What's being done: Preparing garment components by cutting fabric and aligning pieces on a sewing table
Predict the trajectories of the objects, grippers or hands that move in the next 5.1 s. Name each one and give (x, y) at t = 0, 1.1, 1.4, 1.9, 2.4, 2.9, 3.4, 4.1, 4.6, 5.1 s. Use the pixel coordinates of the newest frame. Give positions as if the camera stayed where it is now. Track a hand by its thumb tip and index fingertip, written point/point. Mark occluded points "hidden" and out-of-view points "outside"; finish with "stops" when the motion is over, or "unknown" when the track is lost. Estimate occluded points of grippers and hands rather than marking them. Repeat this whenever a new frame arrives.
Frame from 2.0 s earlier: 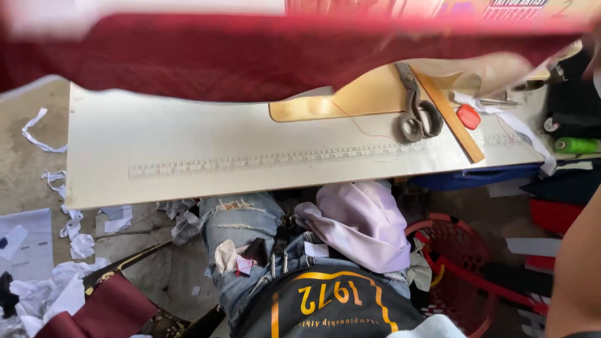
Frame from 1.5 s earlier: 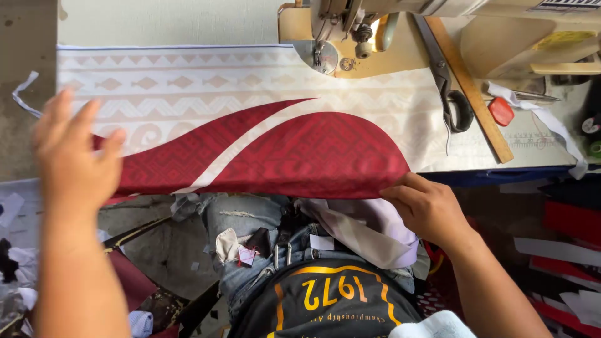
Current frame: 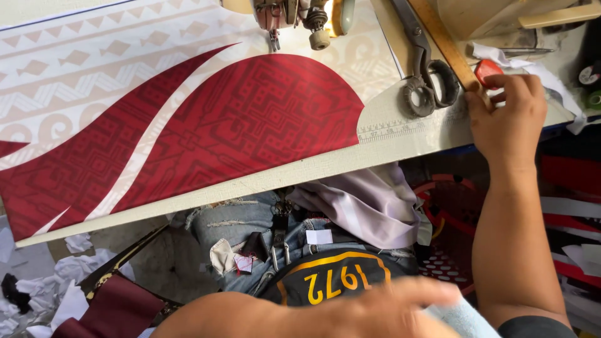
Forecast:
wooden ruler: (446, 45) (211, 172) (233, 172) (243, 153) (190, 148) (248, 186) (251, 157) (251, 162) (247, 163) (245, 164)
red tailor's chalk: (488, 71) (489, 76) (487, 76) (497, 116) (363, 202) (378, 206) (346, 230) (331, 225) (323, 223) (303, 215)
left hand: (402, 320)/(436, 280) (268, 228)/(261, 180) (208, 183)/(245, 144) (248, 154)/(271, 130) (211, 160)/(200, 147) (244, 192)/(239, 168) (248, 163)/(256, 144) (249, 166)/(256, 148) (245, 167)/(251, 149) (245, 168)/(250, 149)
right hand: (473, 92)/(488, 82) (484, 85)/(506, 82) (477, 86)/(501, 59) (483, 114)/(516, 106) (343, 205)/(337, 191) (359, 183)/(348, 190) (345, 237)/(334, 223) (326, 233)/(317, 219) (323, 230)/(311, 214) (303, 223)/(302, 202)

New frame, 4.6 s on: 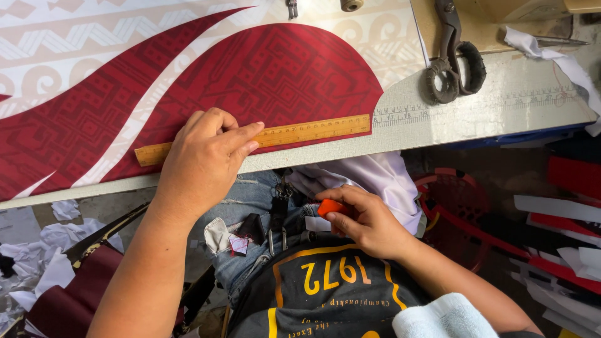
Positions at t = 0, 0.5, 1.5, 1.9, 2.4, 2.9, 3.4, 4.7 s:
wooden ruler: (255, 139) (250, 141) (250, 140) (250, 141) (244, 144) (242, 144) (247, 128) (288, 124)
red tailor's chalk: (331, 208) (314, 199) (278, 206) (276, 204) (299, 153) (288, 150) (308, 144) hidden
left hand: (253, 144)/(260, 124) (253, 144)/(260, 124) (255, 146)/(262, 126) (256, 147)/(264, 125) (258, 145)/(264, 129) (259, 140)/(259, 136) (256, 132)/(255, 111) (285, 131)/(292, 109)
right hand: (328, 216)/(317, 199) (310, 207)/(309, 185) (274, 214)/(269, 198) (272, 215)/(269, 199) (294, 159)/(298, 142) (285, 154)/(284, 141) (299, 148)/(296, 132) (380, 119)/(369, 121)

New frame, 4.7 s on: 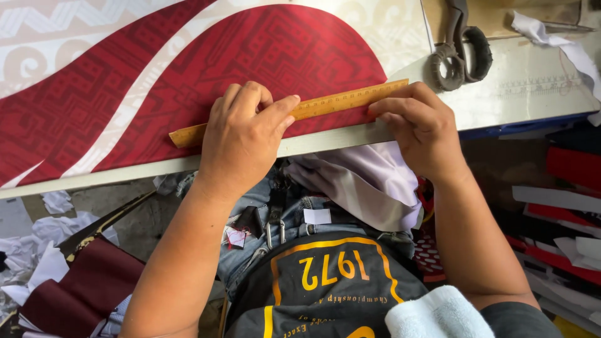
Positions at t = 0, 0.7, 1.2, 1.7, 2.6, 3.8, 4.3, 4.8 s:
maroon and white jersey panel: (202, 56) (202, 56) (202, 56) (188, 54) (302, 194) (276, 121) (205, 163) (303, 224)
wooden ruler: (291, 113) (293, 112) (324, 156) (487, 3) (503, 28) stops
left hand: (287, 120)/(294, 98) (291, 121)/(300, 98) (340, 153)/(365, 146) (231, 114)/(205, 44) (397, 231)/(389, 178) (272, 43)/(259, 40) (25, 170)/(4, 142) (31, 183)/outside
right hand: (385, 109)/(374, 111) (550, 47)/(539, 48) (424, 164)/(412, 151) (532, 63)/(528, 39) (405, 235)/(436, 189) (354, 1)/outside (315, 191)/(312, 176) outside

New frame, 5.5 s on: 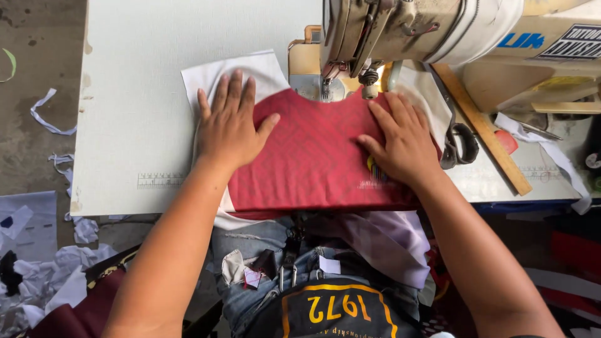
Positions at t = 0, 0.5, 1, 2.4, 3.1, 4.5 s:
left hand: (276, 118)/(250, 82) (220, 144)/(195, 135) (186, 242)/(188, 233) (241, 192)/(211, 152) (250, 204)/(224, 168) (466, 319)/(486, 289)
right hand: (359, 140)/(372, 106) (405, 163)/(417, 173) (441, 225)/(441, 238) (429, 191)/(438, 183) outside outside/(578, 313)

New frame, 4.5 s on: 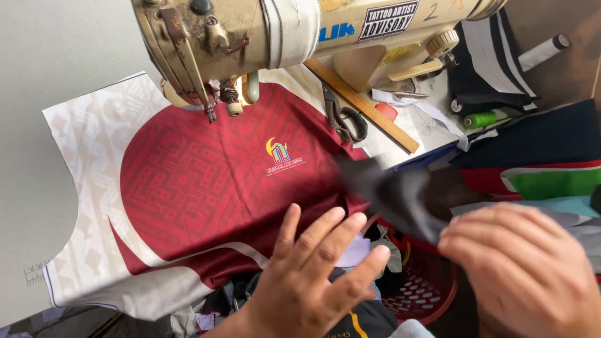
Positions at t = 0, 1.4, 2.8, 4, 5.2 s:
maroon and white jersey panel: (216, 188) (216, 188) (216, 188) (204, 190) (204, 187)
black placket piece with white strip: (394, 195) (203, 240) (220, 221) (216, 202) (215, 196)
left hand: (371, 286)/(374, 253) (149, 218)/(138, 217) (206, 166)/(201, 169) (196, 149)/(201, 144) (197, 141)/(198, 138)
right hand: (471, 250)/(446, 245) (282, 236)/(273, 207) (237, 174)/(230, 145) (236, 140)/(237, 137) (238, 134)/(226, 132)

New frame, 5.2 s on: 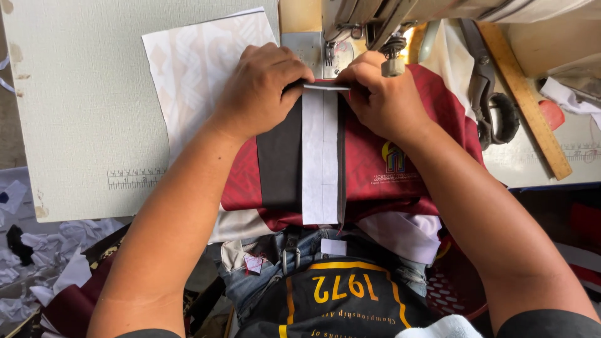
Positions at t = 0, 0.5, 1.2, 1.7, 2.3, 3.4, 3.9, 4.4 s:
maroon and white jersey panel: (315, 155) (312, 134) (313, 129) (312, 137) (316, 141) (311, 168) (312, 175) (311, 154)
black placket piece with white strip: (303, 155) (305, 155) (304, 151) (304, 152) (306, 152) (304, 139) (309, 144) (308, 114)
left hand: (302, 82)/(307, 80) (295, 86)/(307, 81) (301, 80)/(303, 74) (301, 83)/(303, 77) (299, 80)/(297, 79) (316, 142)/(310, 92) (321, 154)/(314, 96) (323, 116)/(313, 55)
right hand: (351, 87)/(340, 81) (354, 88)/(340, 81) (353, 84)/(342, 79) (350, 85)/(342, 79) (359, 85)/(344, 78) (330, 127)/(336, 88) (329, 157)/(337, 90) (333, 116)/(341, 49)

